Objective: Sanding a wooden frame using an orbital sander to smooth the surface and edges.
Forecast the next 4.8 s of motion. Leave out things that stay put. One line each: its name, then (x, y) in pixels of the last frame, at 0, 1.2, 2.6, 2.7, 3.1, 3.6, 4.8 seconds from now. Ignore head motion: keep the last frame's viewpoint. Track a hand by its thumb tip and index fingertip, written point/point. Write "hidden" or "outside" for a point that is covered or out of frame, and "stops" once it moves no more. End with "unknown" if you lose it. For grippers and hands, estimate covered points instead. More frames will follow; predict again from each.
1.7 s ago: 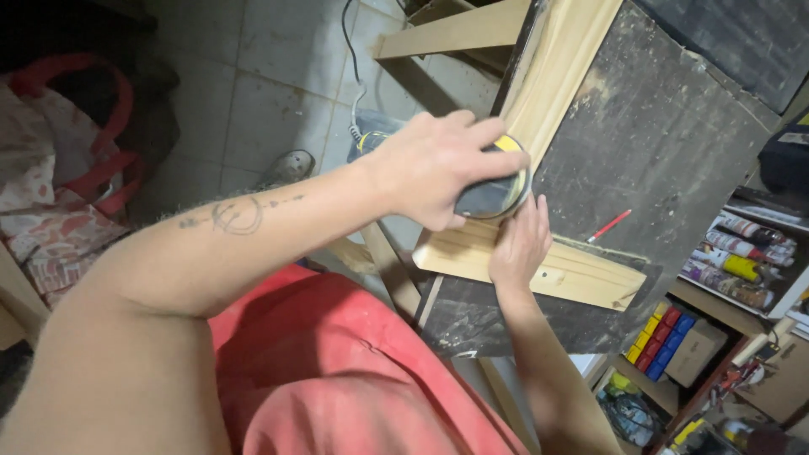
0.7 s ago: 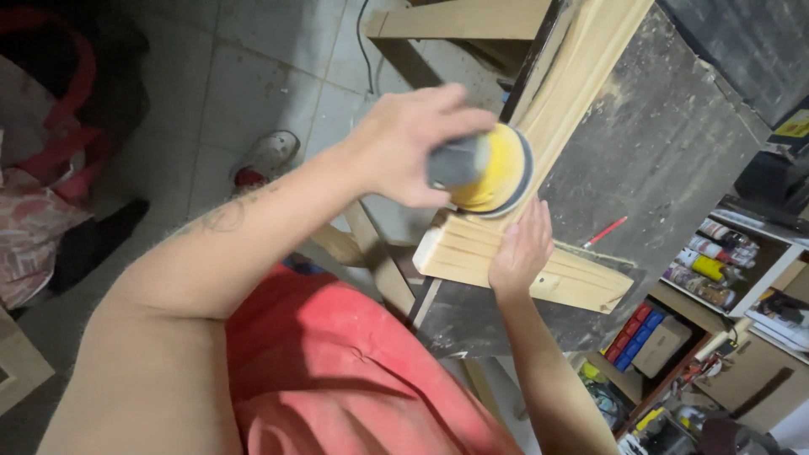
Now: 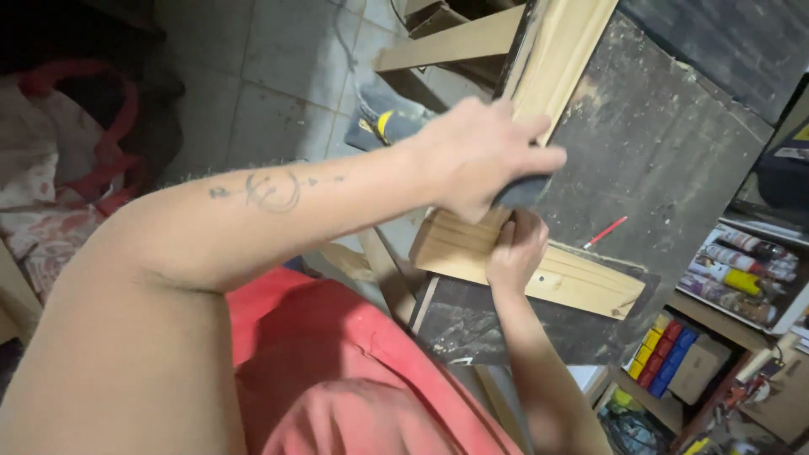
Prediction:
yellow and black orbital sander: (506, 181) (461, 68) (503, 39) (512, 9) (526, 1) (532, 7) (483, 79)
left hand: (509, 198)/(544, 167) (434, 102)/(476, 29) (477, 90)/(527, 22) (485, 65)/outside (498, 61)/outside (496, 67)/outside (446, 138)/(525, 89)
right hand: (515, 225)/(510, 224) (513, 164)/(545, 135) (556, 102)/(576, 76) (556, 101)/(574, 77) (556, 107)/(572, 79) (558, 106)/(572, 79) (558, 119)/(571, 91)

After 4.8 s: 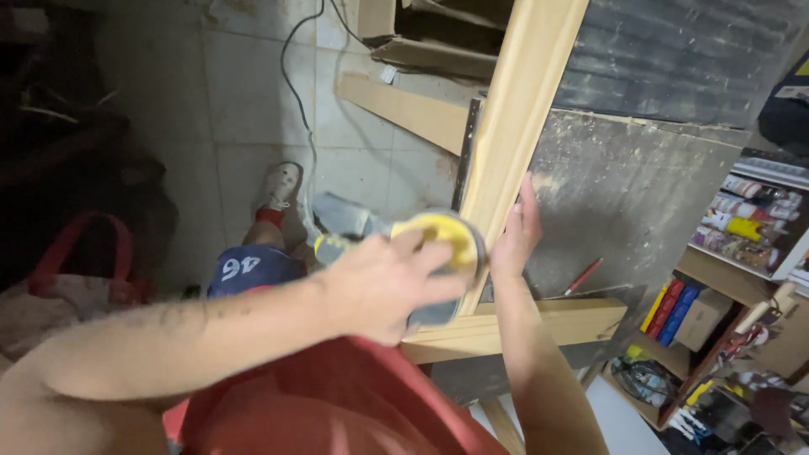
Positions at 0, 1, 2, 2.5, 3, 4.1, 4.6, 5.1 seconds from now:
yellow and black orbital sander: (432, 263) (415, 227) (486, 244) (467, 269) (537, 80) (504, 21) outside (475, 65)
left hand: (409, 322)/(469, 281) (389, 255)/(404, 191) (452, 286)/(522, 257) (435, 312)/(484, 259) (501, 134)/(562, 47) (461, 82)/outside outside (442, 130)/(477, 44)
right hand: (521, 208)/(529, 179) (518, 202)/(533, 177) (539, 208)/(541, 195) (540, 211)/(537, 192) (540, 125)/(546, 108) (534, 147)/(548, 121) (536, 141)/(548, 120) (523, 148)/(542, 123)

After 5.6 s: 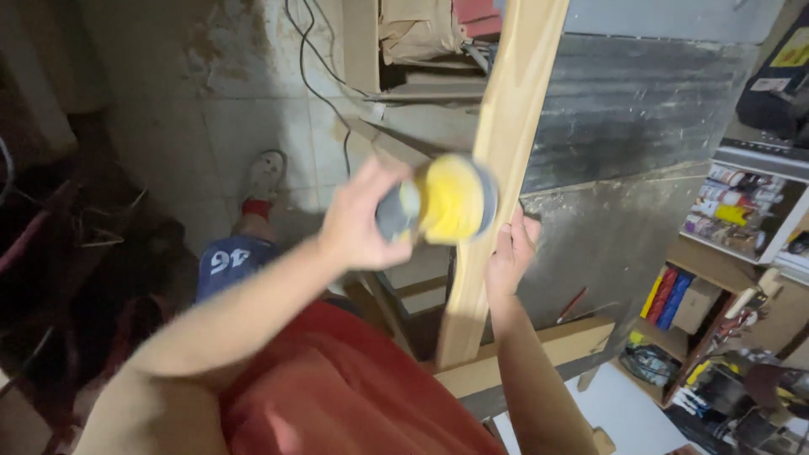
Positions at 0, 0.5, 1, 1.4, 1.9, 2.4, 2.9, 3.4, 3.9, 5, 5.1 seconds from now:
yellow and black orbital sander: (436, 205) (430, 131) (422, 236) (465, 168) (481, 164) (470, 263) (542, 143) (569, 68) (528, 83) (478, 59) (496, 11)
left hand: (419, 238)/(418, 175) (407, 136)/(393, 83) (405, 264)/(393, 207) (448, 208)/(469, 146) (503, 185)/(502, 136) (454, 309)/(507, 273) (521, 153)/(567, 98) (541, 100)/(605, 31) (500, 138)/(544, 60) (453, 111)/(457, 13) (473, 71)/outside
right hand: (507, 227)/(521, 206) (515, 227)/(524, 208) (508, 227)/(525, 208) (508, 222)/(521, 201) (519, 225)/(519, 201) (534, 227)/(519, 203) (526, 222)/(511, 200) (487, 216)/(509, 197) (506, 162)/(520, 136) (561, 40)/outside (560, 38)/outside

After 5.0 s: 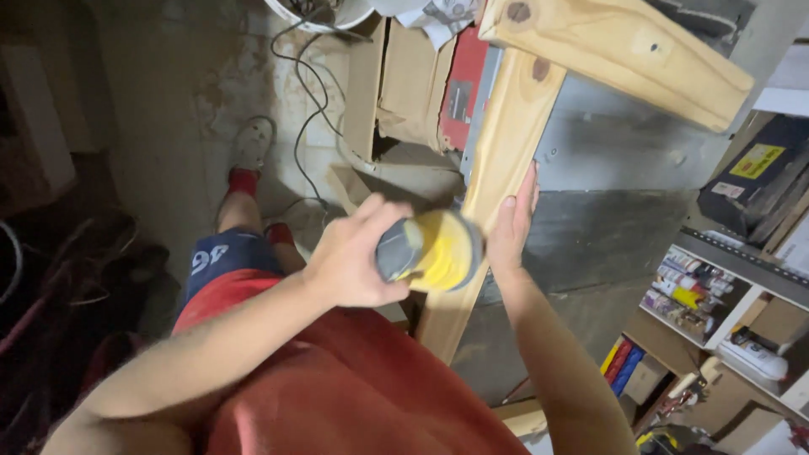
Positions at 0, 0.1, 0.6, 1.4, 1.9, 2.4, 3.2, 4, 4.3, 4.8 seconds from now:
yellow and black orbital sander: (427, 250) (444, 221) (435, 208) (444, 187) (447, 215) (454, 183) (429, 248) (420, 224) (417, 232) (403, 239)
left hand: (404, 284)/(413, 216) (423, 258)/(435, 190) (418, 243)/(424, 172) (424, 232)/(433, 158) (429, 252)/(453, 186) (439, 226)/(463, 154) (401, 289)/(425, 235) (403, 250)/(421, 191) (399, 254)/(402, 191) (385, 251)/(383, 189)

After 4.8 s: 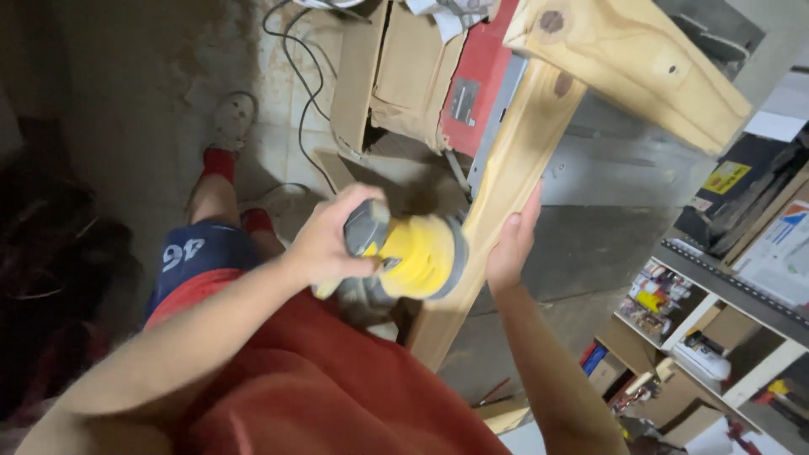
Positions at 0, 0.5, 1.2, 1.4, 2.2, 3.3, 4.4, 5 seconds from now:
yellow and black orbital sander: (404, 253) (411, 214) (415, 216) (419, 243) (418, 288) (422, 303) (489, 163) (515, 119)
left hand: (384, 263)/(387, 198) (397, 219)/(394, 153) (398, 229)/(398, 158) (400, 266)/(422, 209) (385, 320)/(417, 263) (394, 356)/(440, 316) (461, 209)/(500, 138) (489, 176)/(536, 85)

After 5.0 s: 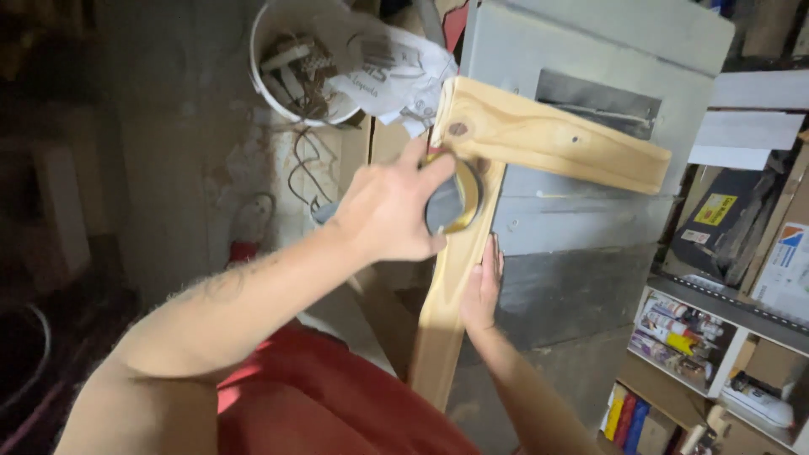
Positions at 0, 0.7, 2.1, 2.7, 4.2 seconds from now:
yellow and black orbital sander: (445, 197) (443, 215) (406, 214) (408, 216) (469, 200)
left hand: (435, 238)/(455, 173) (423, 260)/(454, 204) (388, 233)/(385, 173) (383, 220)/(379, 171) (505, 236)/(538, 188)
right hand: (481, 266)/(491, 239) (481, 267)/(491, 239) (476, 268)/(491, 239) (474, 265)/(492, 237) (459, 269)/(481, 245)

